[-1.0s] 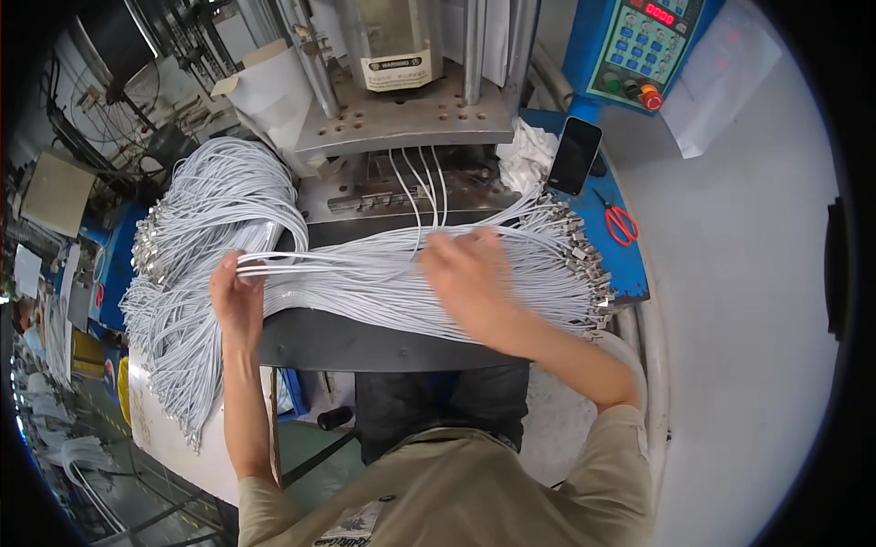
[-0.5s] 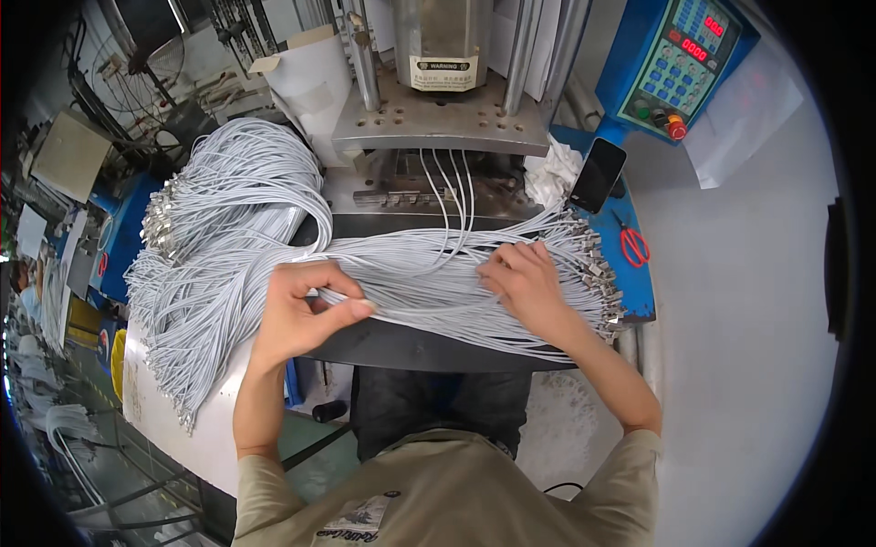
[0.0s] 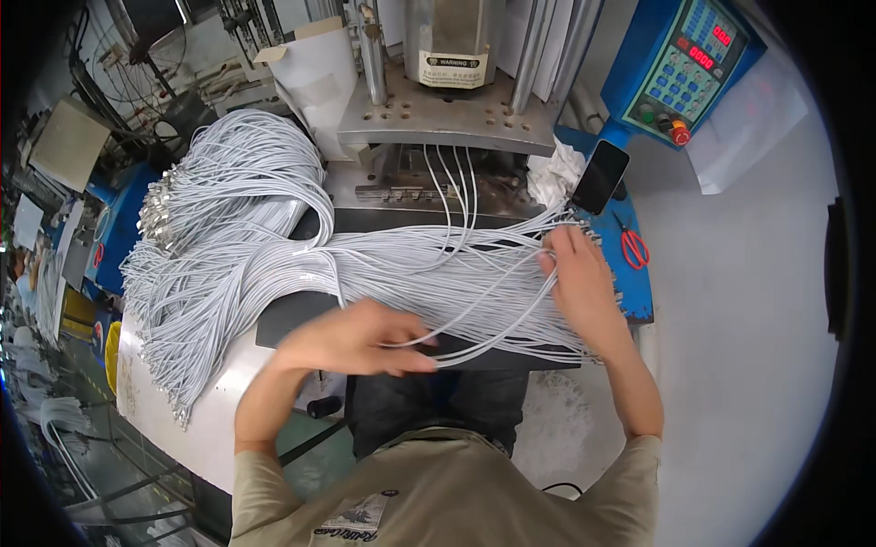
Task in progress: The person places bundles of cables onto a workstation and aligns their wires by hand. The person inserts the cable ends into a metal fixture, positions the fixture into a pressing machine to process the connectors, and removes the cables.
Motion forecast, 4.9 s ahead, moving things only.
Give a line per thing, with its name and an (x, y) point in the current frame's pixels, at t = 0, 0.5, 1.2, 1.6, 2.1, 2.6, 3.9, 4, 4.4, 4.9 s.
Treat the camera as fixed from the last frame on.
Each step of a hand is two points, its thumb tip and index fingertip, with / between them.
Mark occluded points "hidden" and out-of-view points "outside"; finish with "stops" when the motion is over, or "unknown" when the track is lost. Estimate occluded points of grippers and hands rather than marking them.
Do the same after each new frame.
small bunch of white cables: (397, 356) (385, 387) (377, 391) (386, 393) (389, 394) (402, 393) (412, 356) stops
small bunch of white cables: (453, 249) (453, 249) (453, 249) (453, 249) (453, 249) (453, 249) (435, 244) (443, 246) (426, 245) (263, 197)
metal bar fixture: (411, 196) (411, 196) (491, 255) (461, 271) (455, 275) (461, 277) (512, 239) stops
left hand: (420, 368)/(424, 352) (448, 306)/(451, 318) (443, 315)/(446, 311) (447, 325)/(451, 317) (441, 324)/(445, 321) (436, 318)/(438, 318) (443, 216)/(448, 226) (450, 216)/(456, 226) (434, 208)/(441, 224) (214, 191)/(220, 198)
right hand: (543, 260)/(547, 246) (487, 210)/(476, 187) (482, 262)/(481, 273) (454, 266)/(457, 293) (453, 269)/(449, 288) (453, 305)/(465, 285) (501, 202)/(501, 187) (487, 144)/(491, 127) (481, 126)/(482, 136) (428, 191)/(450, 174)

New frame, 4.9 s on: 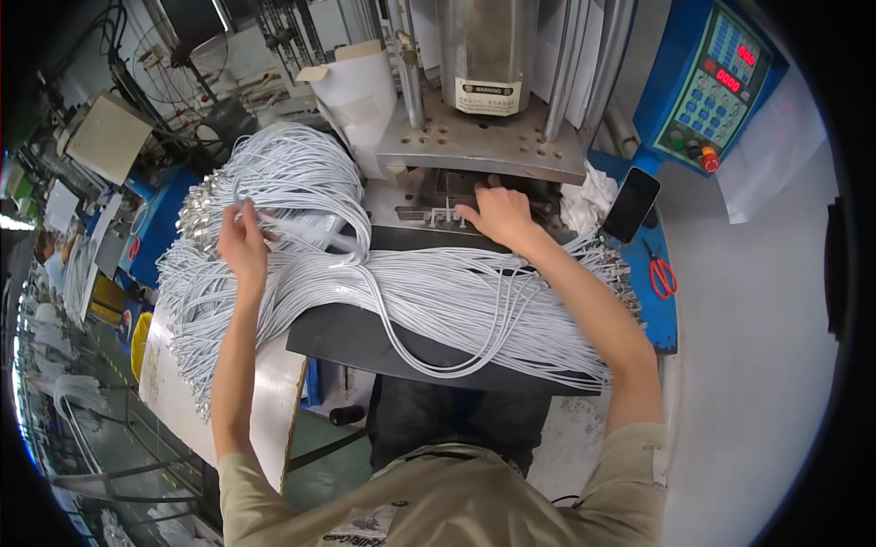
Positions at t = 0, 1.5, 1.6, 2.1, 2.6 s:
small bunch of white cables: (435, 372) (465, 301) stops
left hand: (254, 203)/(259, 209) (495, 223)/(483, 205) (500, 239)/(491, 208) (390, 398)/(388, 397) (366, 373)/(376, 391)
right hand: (461, 213)/(483, 197) (504, 186)/(490, 165) (507, 192)/(492, 170) (542, 387)/(522, 357) (545, 393)/(529, 355)

